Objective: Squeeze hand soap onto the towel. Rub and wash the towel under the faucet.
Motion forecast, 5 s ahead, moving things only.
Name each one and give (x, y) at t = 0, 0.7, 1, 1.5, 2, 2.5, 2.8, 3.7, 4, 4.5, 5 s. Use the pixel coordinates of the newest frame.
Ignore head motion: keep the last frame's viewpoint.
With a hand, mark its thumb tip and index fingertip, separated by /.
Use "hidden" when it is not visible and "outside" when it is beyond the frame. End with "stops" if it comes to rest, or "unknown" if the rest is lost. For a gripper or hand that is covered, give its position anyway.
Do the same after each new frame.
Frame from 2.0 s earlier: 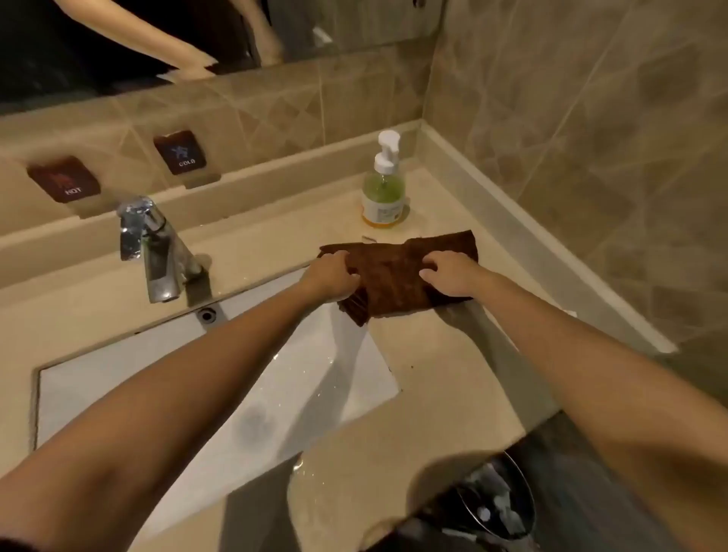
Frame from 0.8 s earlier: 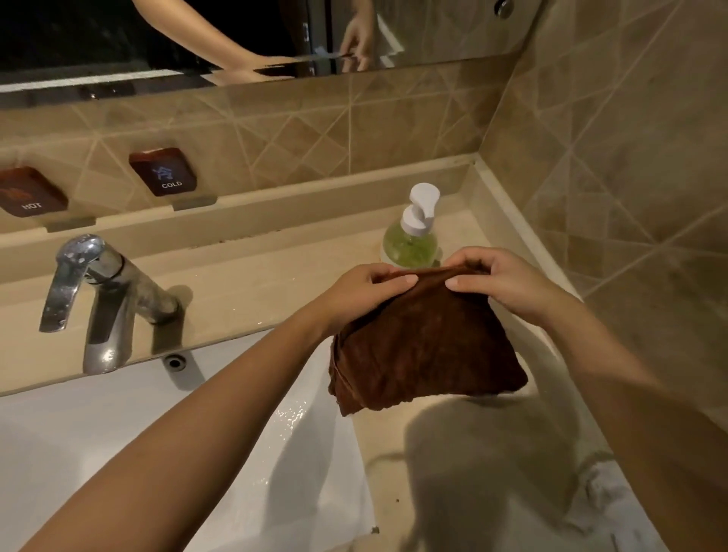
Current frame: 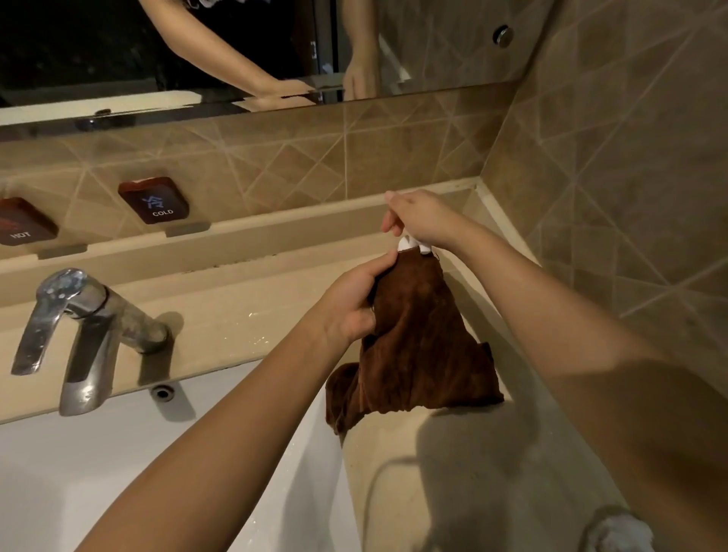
brown towel: (419, 347) (416, 348) (418, 351) (416, 360) (323, 381) (76, 470) outside outside outside outside outside
left hand: (401, 255)/(423, 265) (404, 267)/(430, 270) (406, 271)/(432, 273) (400, 281)/(422, 293) (278, 281)/(332, 293) outside/(36, 340) outside outside outside outside outside
right hand: (386, 190)/(382, 228) (394, 203)/(390, 240) (397, 203)/(391, 240) (440, 151)/(418, 187) (366, 299)/(376, 302) (7, 277)/(134, 357) outside outside outside outside outside

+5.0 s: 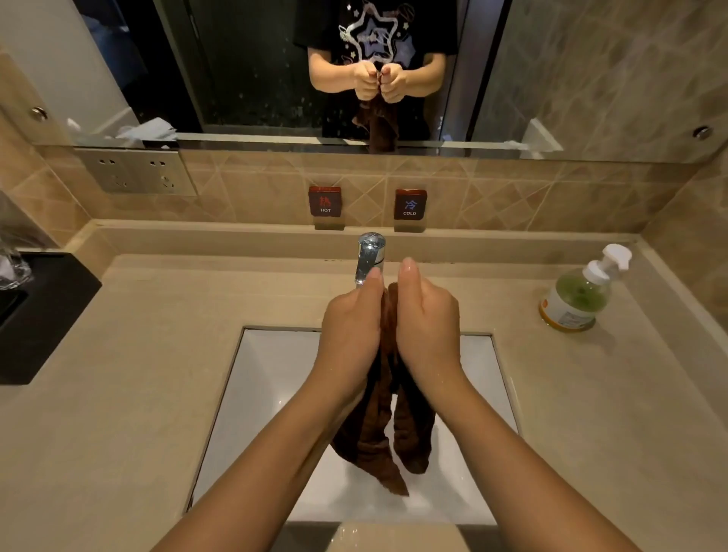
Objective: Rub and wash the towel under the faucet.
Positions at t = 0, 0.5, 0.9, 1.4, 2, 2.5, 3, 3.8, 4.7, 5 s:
brown towel: (381, 404) (372, 419) (394, 373) (388, 352) (377, 401) (392, 403) (394, 349) (376, 403) (379, 361) (379, 342)
left hand: (375, 267)/(398, 309) (367, 258)/(391, 304) (381, 283)/(414, 293) (360, 276)/(392, 293) (371, 268)/(405, 305) (371, 261)/(408, 290) (363, 256)/(397, 297) (368, 255)/(406, 285) (375, 244)/(421, 280) (359, 321)/(361, 332)
right hand: (404, 260)/(399, 315) (382, 274)/(366, 324) (427, 248)/(423, 298) (452, 309)/(461, 327) (377, 270)/(386, 324) (388, 259)/(382, 307) (409, 228)/(395, 277) (378, 246)/(374, 298) (382, 253)/(360, 287) (409, 261)/(407, 272)

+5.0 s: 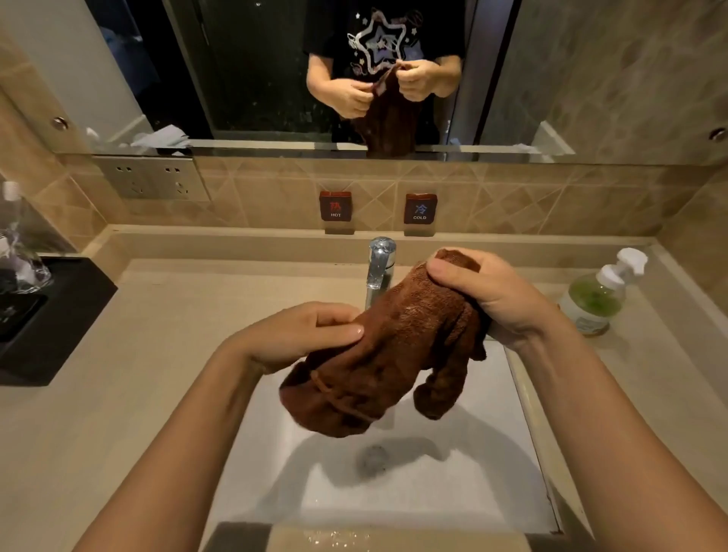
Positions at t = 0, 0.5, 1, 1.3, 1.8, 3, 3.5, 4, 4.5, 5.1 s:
brown towel: (392, 347) (385, 357) (392, 389) (382, 390) (376, 374) (377, 323) (370, 381) (381, 404) (388, 327) (387, 318)
left hand: (373, 326)/(374, 337) (356, 273)/(394, 296) (369, 275)/(401, 307) (369, 270)/(401, 297) (354, 269)/(393, 303) (316, 273)/(317, 300) (372, 258)/(406, 276) (358, 251)/(381, 268) (393, 258)/(398, 278) (346, 244)/(357, 257)
right hand: (424, 267)/(421, 278) (411, 264)/(411, 304) (388, 243)/(382, 290) (382, 241)/(379, 295) (381, 238)/(371, 285) (405, 228)/(396, 263) (377, 237)/(370, 279) (356, 247)/(356, 284) (402, 211)/(381, 258) (449, 312)/(445, 317)

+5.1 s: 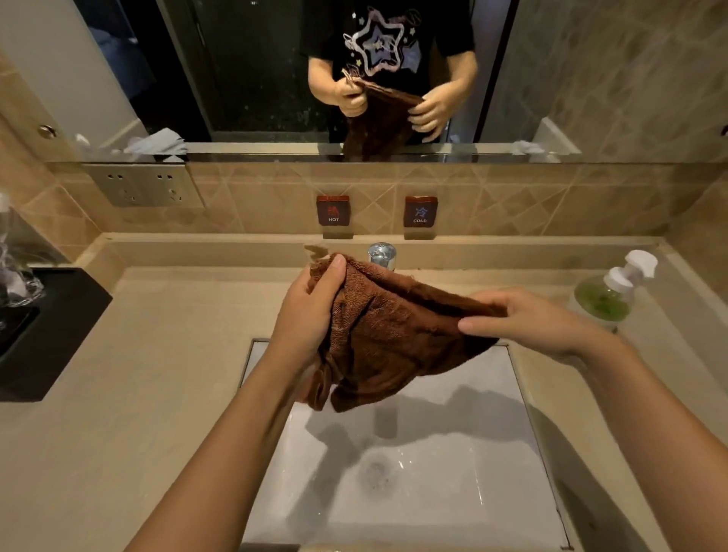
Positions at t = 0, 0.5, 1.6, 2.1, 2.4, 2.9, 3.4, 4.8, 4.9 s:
brown towel: (387, 332) (407, 374) (404, 382) (407, 384) (401, 346) (390, 342) (399, 323) (376, 415) (390, 421)
left hand: (343, 255)/(355, 268) (392, 261)/(424, 278) (404, 286)/(422, 298) (408, 275)/(432, 284) (371, 260)/(389, 276) (335, 275)/(350, 280) (346, 276)/(364, 304) (357, 304)/(403, 313) (369, 307)/(407, 314)
right hand: (452, 326)/(448, 329) (413, 237)/(401, 294) (405, 240)/(413, 285) (405, 246)/(400, 282) (434, 259)/(426, 272) (445, 264)/(428, 243) (434, 261)/(427, 270) (362, 325)/(378, 344) (380, 298)/(390, 331)

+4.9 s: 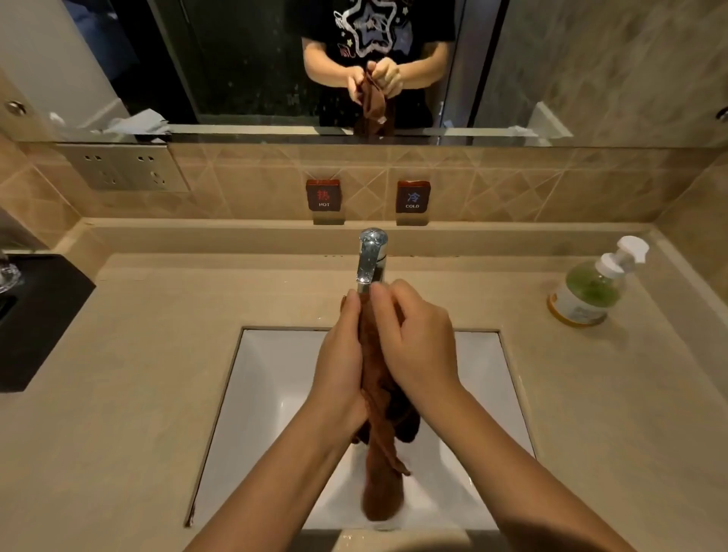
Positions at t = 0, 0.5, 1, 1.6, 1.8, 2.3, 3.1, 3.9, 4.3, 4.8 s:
brown towel: (380, 407) (381, 420) (379, 380) (361, 408) (372, 374) (363, 384) (417, 322) (392, 375) (396, 386) (361, 375)
left hand: (359, 292)/(398, 299) (373, 285)/(394, 300) (360, 289)/(403, 299) (349, 270)/(369, 292) (361, 273)/(385, 293) (356, 266)/(374, 282) (363, 308)/(377, 308) (386, 279)/(406, 292) (384, 312)/(415, 316) (330, 382)/(334, 377)
right hand: (370, 283)/(380, 316) (371, 289)/(376, 327) (400, 251)/(406, 291) (338, 283)/(339, 318) (371, 228)/(363, 260) (369, 252)/(363, 285) (459, 216)/(442, 248) (404, 258)/(394, 296) (409, 264)/(408, 300) (385, 322)/(401, 329)

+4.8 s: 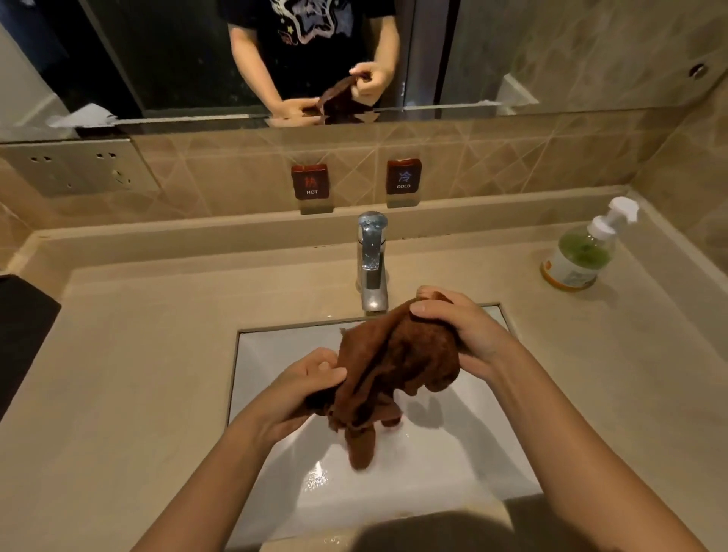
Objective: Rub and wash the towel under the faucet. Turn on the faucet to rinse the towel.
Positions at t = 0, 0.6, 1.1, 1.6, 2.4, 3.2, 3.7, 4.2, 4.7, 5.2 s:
brown towel: (387, 364) (382, 360) (376, 391) (389, 375) (390, 381) (385, 387) (383, 400) (390, 423) (385, 406) (387, 419)
left hand: (357, 376)/(352, 369) (358, 312)/(378, 308) (386, 330)/(391, 332) (382, 306)/(390, 317) (386, 307)/(393, 319) (356, 331)/(375, 332) (362, 324)/(384, 342) (363, 335)/(385, 353) (357, 350)/(372, 361) (367, 350)/(387, 359)
right hand: (407, 305)/(425, 312) (387, 312)/(373, 316) (406, 275)/(406, 280) (371, 214)/(360, 236) (355, 225)/(370, 229) (394, 335)/(385, 335) (374, 332)/(371, 349) (368, 343)/(368, 362) (362, 364)/(369, 375) (361, 340)/(361, 358)

